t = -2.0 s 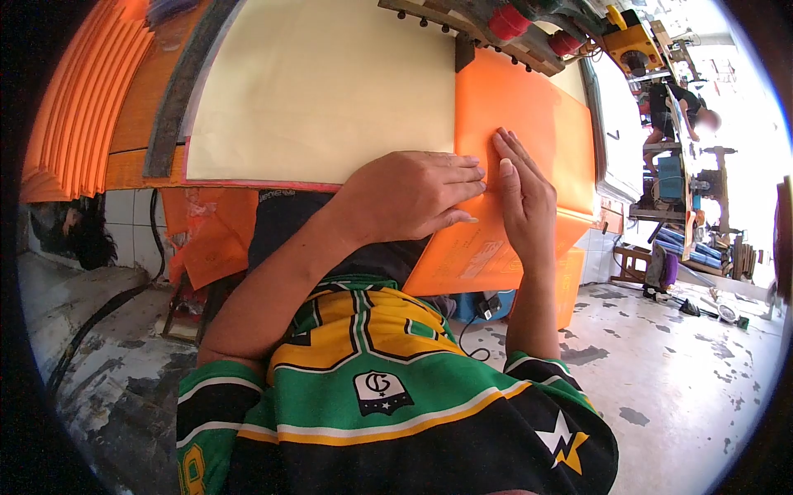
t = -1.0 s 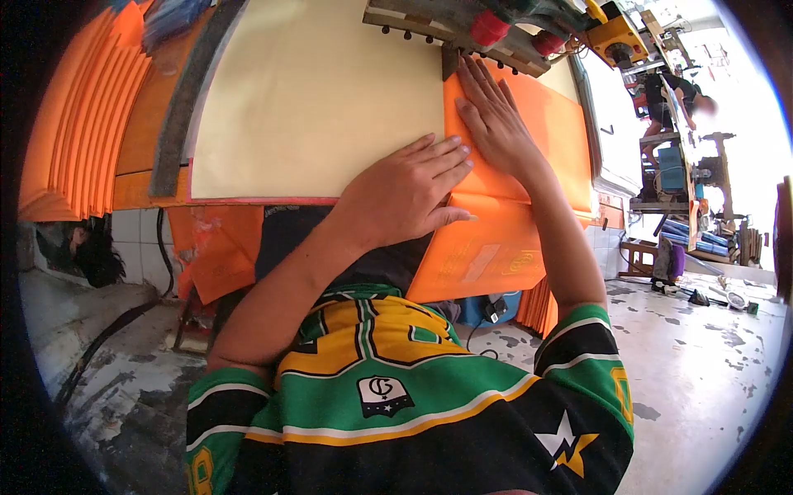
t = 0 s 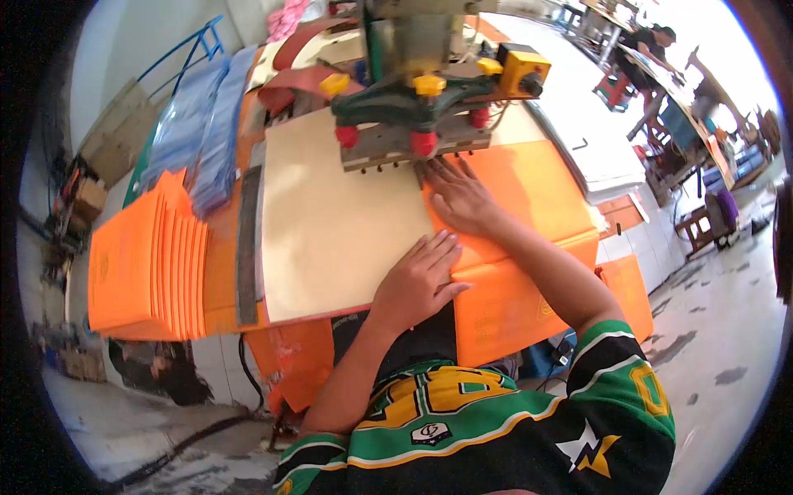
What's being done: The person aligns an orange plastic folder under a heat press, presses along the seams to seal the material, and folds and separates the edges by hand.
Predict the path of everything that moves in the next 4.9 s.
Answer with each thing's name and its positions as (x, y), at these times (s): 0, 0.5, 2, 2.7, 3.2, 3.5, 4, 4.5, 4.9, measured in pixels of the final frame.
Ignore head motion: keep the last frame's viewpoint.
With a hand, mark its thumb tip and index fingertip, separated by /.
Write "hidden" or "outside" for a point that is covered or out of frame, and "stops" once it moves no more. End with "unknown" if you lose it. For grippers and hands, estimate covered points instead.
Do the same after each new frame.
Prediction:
orange plastic folder: (520, 238) (527, 245) (520, 250) (498, 249) (501, 247) stops

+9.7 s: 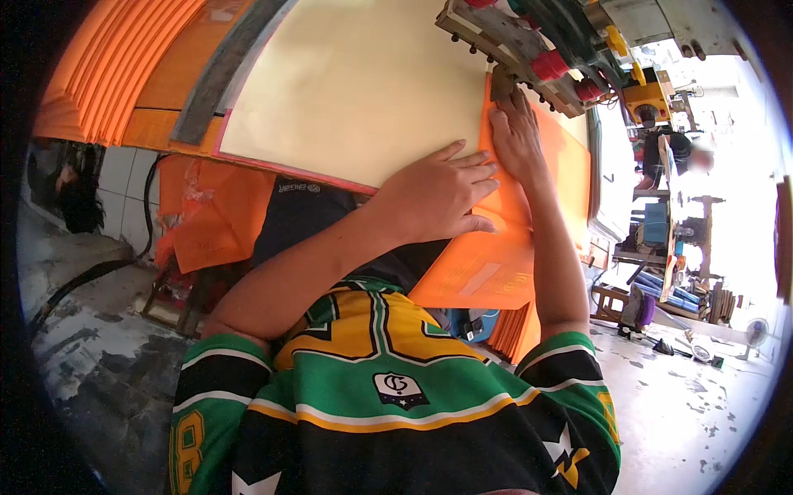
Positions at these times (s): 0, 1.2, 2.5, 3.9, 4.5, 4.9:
orange plastic folder: (520, 208) (526, 222) (566, 234) (627, 234) (646, 244) (635, 232)
left hand: (486, 229)/(490, 180) (479, 240)/(484, 212) (522, 288)/(527, 267) (532, 261)/(524, 237) (628, 178)/(612, 161) (658, 136)/(634, 134)
right hand: (495, 111)/(497, 86) (493, 139)/(497, 99) (584, 154)/(585, 118) (699, 154)/(698, 151) (690, 156)/(688, 151) (683, 150)/(680, 142)

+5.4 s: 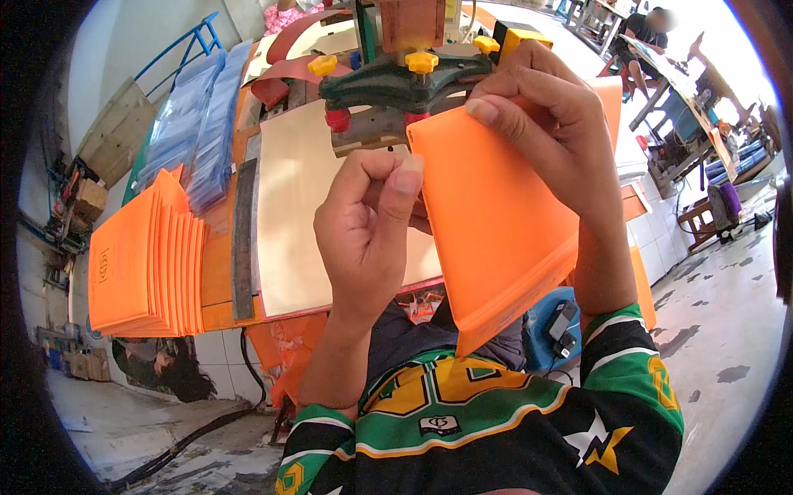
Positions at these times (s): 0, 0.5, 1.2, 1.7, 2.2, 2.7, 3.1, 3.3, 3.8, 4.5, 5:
orange plastic folder: (501, 220) (500, 222) (500, 221) (503, 226) (506, 229) (507, 229) (506, 232) (496, 234) (484, 237) (481, 236) (474, 235)
left hand: (404, 169)/(413, 172) (399, 169)/(415, 172) (399, 189)/(418, 184) (433, 154)/(423, 153) (439, 161)/(432, 159) (444, 158)/(436, 166) (465, 223)/(457, 220) (455, 237)/(457, 234) (436, 228)/(437, 243) (444, 239)/(425, 203) (443, 239)/(425, 204)
right hand: (476, 107)/(485, 100) (476, 109)/(481, 102) (475, 108)/(481, 97) (473, 112)/(485, 103) (449, 132)/(475, 121) (443, 129)/(466, 126) (431, 141)/(456, 131) (417, 159)/(425, 143) (451, 221)/(437, 198) (445, 184)/(441, 166) (447, 181)/(442, 163)

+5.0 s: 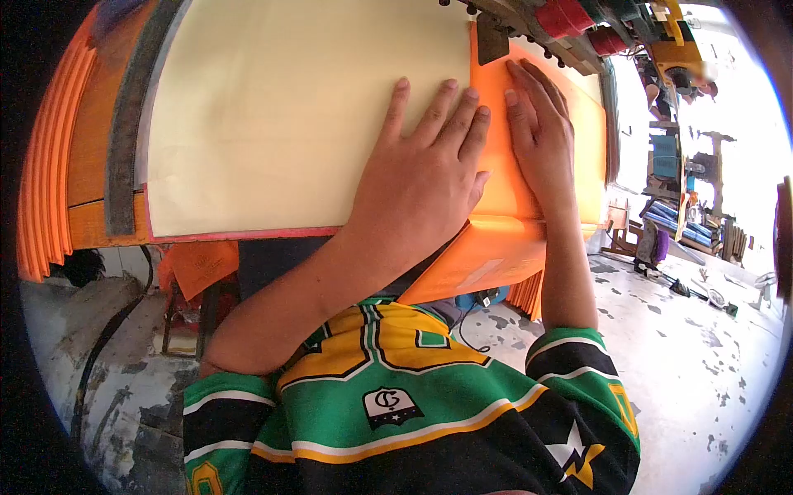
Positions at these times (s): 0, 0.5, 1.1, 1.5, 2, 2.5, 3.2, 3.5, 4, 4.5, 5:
orange plastic folder: (520, 188) (522, 186) (520, 182) (519, 184) (520, 183) (520, 186) (526, 186) (538, 184) (530, 182) (539, 178) (545, 174)
right hand: (512, 95)/(515, 68) (494, 70)/(494, 52) (496, 70)/(489, 48) (494, 69)/(487, 52) (496, 72)/(496, 49) (495, 70)/(493, 45) (495, 72)/(494, 48) (584, 124)/(583, 114) (596, 153)/(607, 169) (612, 163)/(617, 173) (627, 160)/(634, 168)

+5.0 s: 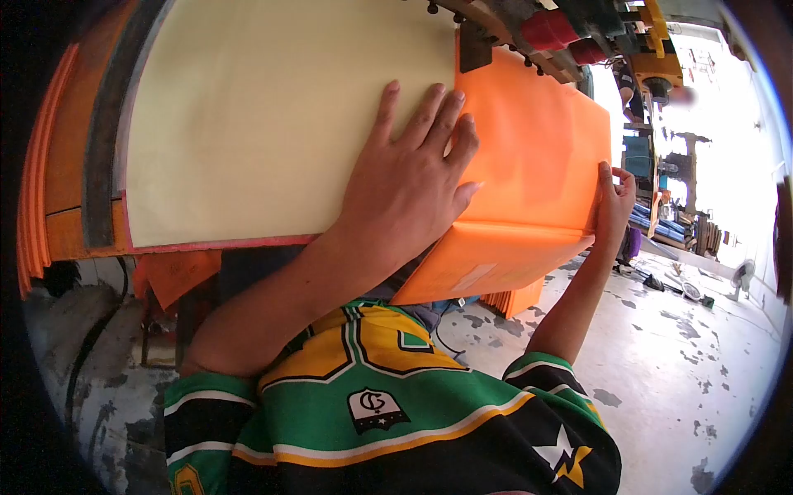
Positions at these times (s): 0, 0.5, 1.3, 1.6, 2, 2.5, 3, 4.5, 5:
orange plastic folder: (523, 178) (528, 177) (528, 177) (524, 177) (511, 182) (507, 195) (505, 195) stops
right hand: (603, 164)/(609, 171) (611, 161)/(616, 168) (609, 162)/(614, 169) (603, 161)/(609, 168) (563, 143)/(567, 132) (481, 89)/(482, 55) (477, 87)/(469, 55) stops

